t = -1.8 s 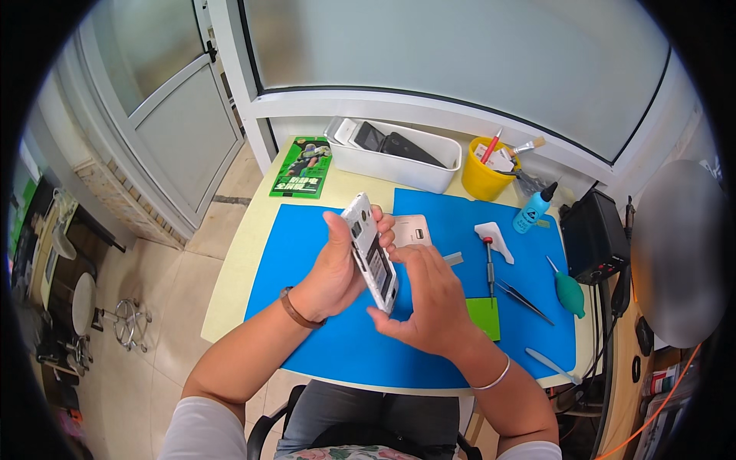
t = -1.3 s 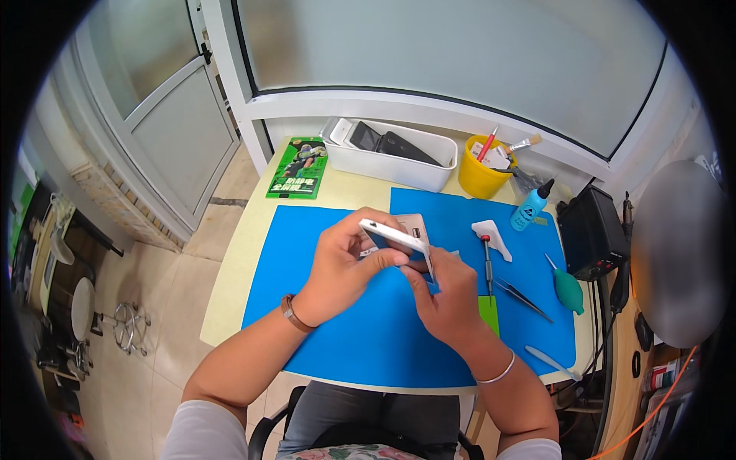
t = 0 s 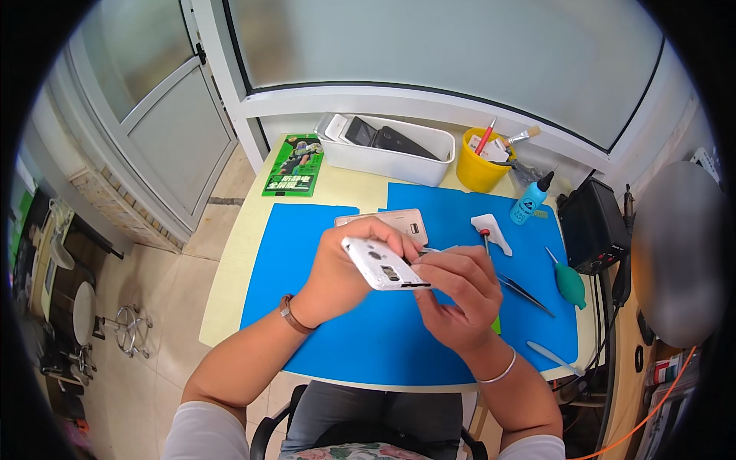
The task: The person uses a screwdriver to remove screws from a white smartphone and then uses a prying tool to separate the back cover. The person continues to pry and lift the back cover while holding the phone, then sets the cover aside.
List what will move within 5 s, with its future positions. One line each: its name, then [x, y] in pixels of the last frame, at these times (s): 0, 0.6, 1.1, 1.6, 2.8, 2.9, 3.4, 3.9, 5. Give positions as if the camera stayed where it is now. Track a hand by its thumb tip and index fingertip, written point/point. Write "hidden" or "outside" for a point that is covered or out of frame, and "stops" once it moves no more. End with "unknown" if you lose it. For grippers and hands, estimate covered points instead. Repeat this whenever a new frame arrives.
white smartphone: [385, 264] [358, 229] [379, 250] [374, 260] [357, 240] [358, 233] [359, 227] [358, 236] [407, 238]
left hand: [414, 282]/[403, 244] [330, 193]/[356, 204] [314, 191]/[399, 196] [316, 197]/[413, 215] [289, 185]/[399, 185] [290, 184]/[394, 182] [296, 185]/[401, 188] [280, 185]/[387, 192] [379, 234]/[385, 228]
right hand: [413, 276]/[416, 266] [396, 281]/[393, 262] [394, 297]/[399, 287] [371, 345]/[387, 311] [377, 314]/[373, 305] [379, 302]/[374, 301] [385, 293]/[382, 288] [389, 294]/[395, 275] [467, 243]/[458, 229]

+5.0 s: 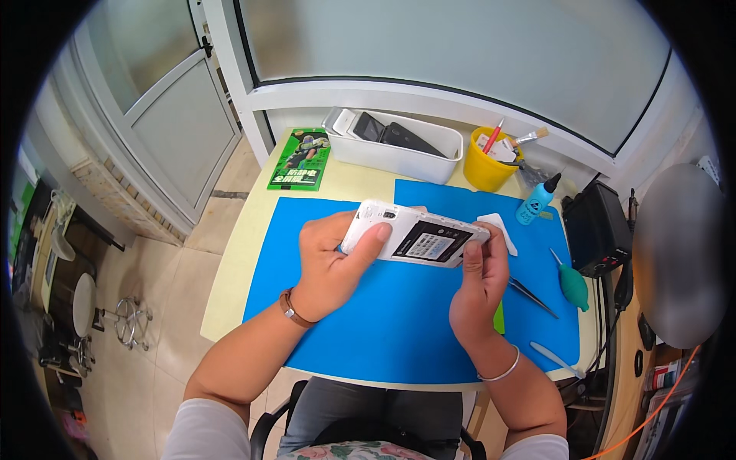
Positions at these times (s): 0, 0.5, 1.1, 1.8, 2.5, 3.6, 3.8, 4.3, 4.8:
white smartphone: [414, 236] [428, 247] [415, 244] [411, 258] [406, 262] [407, 259] [406, 259] [394, 260] [398, 252]
left hand: [387, 231]/[392, 225] [412, 257]/[405, 238] [392, 226]/[394, 215] [425, 311]/[432, 227] [421, 316]/[424, 238] [419, 320]/[429, 231] [417, 321]/[425, 233] [417, 301]/[406, 263] [416, 282]/[413, 254]
right hand: [474, 242]/[465, 227] [484, 243]/[477, 231] [474, 247]/[467, 238] [445, 230]/[423, 240] [431, 240]/[415, 242] [451, 244]/[448, 229] [450, 245]/[445, 230] [414, 252]/[393, 261] [437, 240]/[407, 240]

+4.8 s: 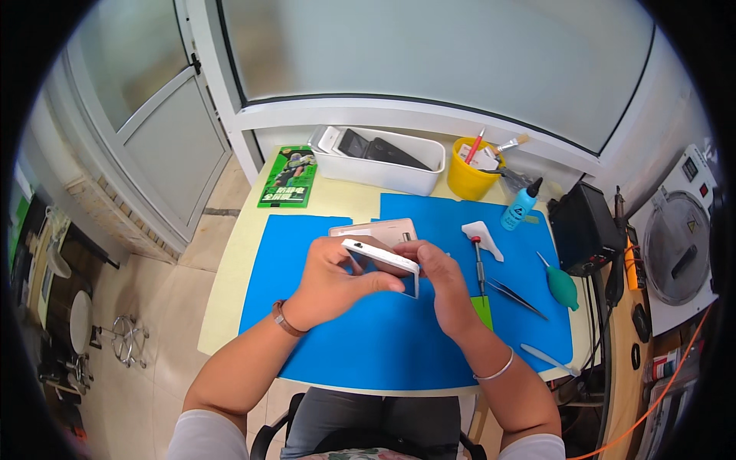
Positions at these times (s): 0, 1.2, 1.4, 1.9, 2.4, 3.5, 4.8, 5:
white smartphone: [385, 263] [408, 265] [407, 264] [405, 280] [383, 269] [382, 274] [388, 279] [387, 280]
left hand: [404, 292]/[400, 265] [406, 278]/[417, 255] [399, 274]/[418, 254] [401, 283]/[422, 268] [394, 276]/[402, 256] [391, 275]/[399, 261] [393, 281]/[404, 267] [393, 282]/[404, 268]
right hand: [422, 250]/[395, 252] [450, 270]/[448, 258] [451, 273]/[449, 262] [447, 273]/[441, 269] [451, 245]/[451, 238] [423, 296]/[427, 280] [430, 285]/[435, 282] [431, 285]/[434, 283]

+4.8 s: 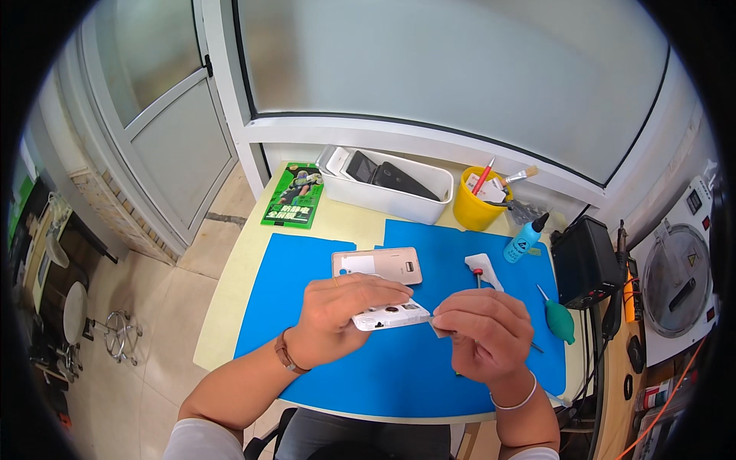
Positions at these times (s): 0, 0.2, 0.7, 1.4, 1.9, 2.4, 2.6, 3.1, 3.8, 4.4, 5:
white smartphone: [388, 312] [387, 313] [388, 313] [385, 311] [386, 315] [381, 317] [378, 316] [377, 317] [376, 317] [370, 315] [375, 319]
thin metal prying blade: [439, 328] [438, 329] [438, 329] [434, 329] [435, 324] [436, 335] [434, 336] [434, 338] [434, 341] [423, 359] [418, 347]
left hand: [392, 312]/[404, 301] [392, 313]/[404, 302] [393, 313]/[405, 301] [391, 312]/[404, 298] [395, 316]/[405, 303] [393, 320]/[403, 308] [393, 320]/[403, 309] [397, 327]/[402, 312] [394, 326]/[400, 313] [392, 330]/[397, 315] [389, 313]/[398, 305]
right hand: [429, 321]/[434, 321] [430, 322]/[434, 321] [432, 322]/[433, 324] [429, 322]/[433, 322] [430, 321]/[434, 315] [435, 323]/[435, 324] [433, 326]/[434, 326] [432, 327]/[433, 329] [431, 329]/[432, 333] [419, 364]/[417, 352] [409, 354]/[420, 343]

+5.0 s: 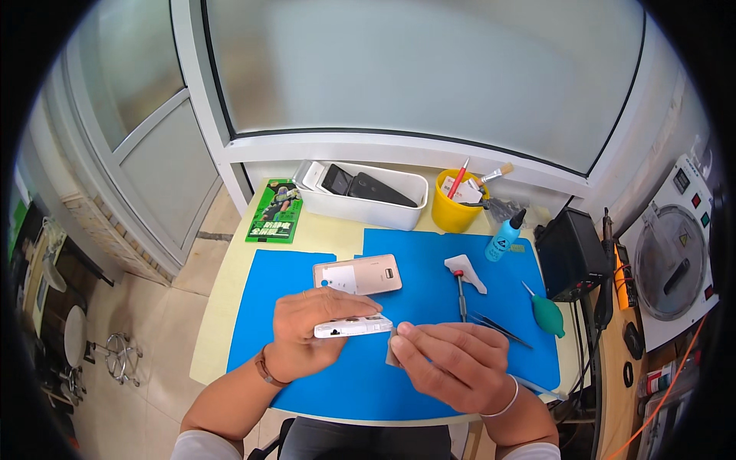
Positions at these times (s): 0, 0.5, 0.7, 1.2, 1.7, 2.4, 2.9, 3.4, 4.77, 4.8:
white smartphone: [352, 325] [359, 317] [355, 316] [359, 315] [365, 310] [350, 312] [353, 321] stops
thin metal prying blade: [392, 351] [400, 328] [400, 322] [397, 328] [402, 310] [390, 310] [377, 336] [378, 343] [385, 345] [385, 344]
left hand: [365, 320]/[373, 311] [377, 326]/[375, 312] [377, 328]/[373, 311] [380, 329]/[377, 310] [382, 325]/[374, 305] [371, 332]/[359, 308] [373, 334]/[359, 319] [371, 330]/[361, 321] stops
right hand: [385, 358]/[391, 347] [391, 336]/[399, 322] [400, 328]/[403, 317] [392, 334]/[398, 319] [405, 313]/[407, 303] [392, 323]/[399, 304] [385, 346]/[382, 338] [387, 353]/[384, 346] [398, 356]/[391, 347] [397, 355]/[391, 346]

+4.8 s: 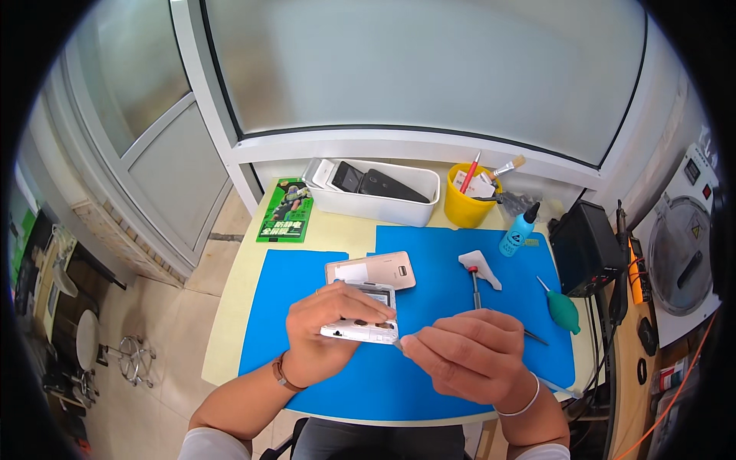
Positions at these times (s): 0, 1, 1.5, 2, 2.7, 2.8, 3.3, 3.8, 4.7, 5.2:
white smartphone: [362, 320] [363, 315] [372, 315] [373, 320] [377, 313] [373, 311] [374, 312] [372, 315] stops
thin metal prying blade: [399, 344] hidden hidden hidden hidden hidden hidden [408, 316] stops
left hand: [385, 324]/[378, 323] [367, 311]/[376, 304] [374, 313]/[382, 302] [375, 314]/[381, 306] [383, 312]/[381, 303] [381, 311]/[379, 302] [363, 312]/[376, 302] [362, 313]/[374, 301] [364, 314]/[376, 304] [367, 315]/[378, 307]
right hand: [411, 355]/[405, 346] [406, 337]/[401, 327] [411, 330]/[404, 320] [413, 333]/[409, 327] [413, 320]/[407, 317] [413, 315]/[407, 312] [410, 325]/[405, 318] [418, 331]/[410, 321] [407, 333]/[406, 329] [410, 332]/[407, 330]

